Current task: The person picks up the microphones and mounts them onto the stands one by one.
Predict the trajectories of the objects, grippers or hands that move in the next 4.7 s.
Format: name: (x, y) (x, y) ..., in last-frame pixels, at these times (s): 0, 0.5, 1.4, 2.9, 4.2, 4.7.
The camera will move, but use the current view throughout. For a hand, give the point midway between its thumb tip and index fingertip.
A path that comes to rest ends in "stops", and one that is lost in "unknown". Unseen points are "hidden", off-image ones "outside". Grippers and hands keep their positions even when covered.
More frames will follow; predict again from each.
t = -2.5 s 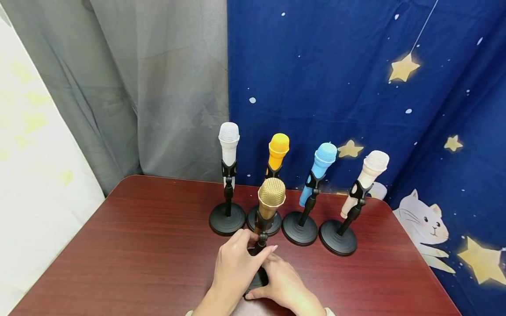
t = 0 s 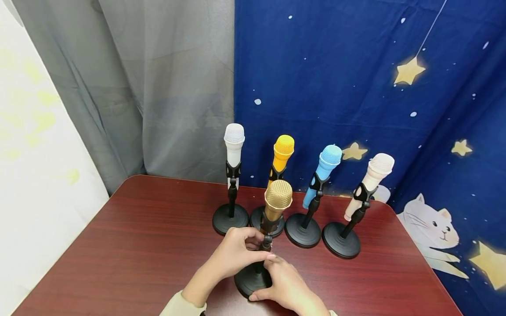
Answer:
gold microphone on black stand: (268, 236) (269, 236) (280, 243) (402, 268) (412, 222) (407, 209)
left hand: (266, 250) (266, 256) (261, 286) outside (379, 261) (374, 250)

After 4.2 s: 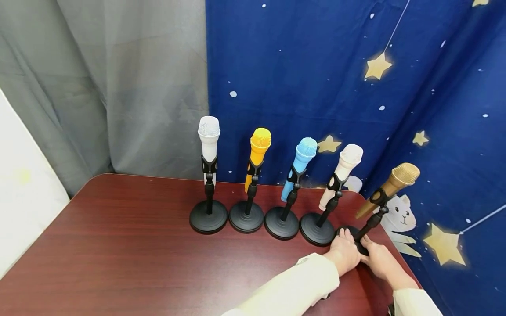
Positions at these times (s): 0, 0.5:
gold microphone on black stand: (381, 210) (377, 198)
left hand: (352, 248) (347, 238)
right hand: (351, 246) (349, 236)

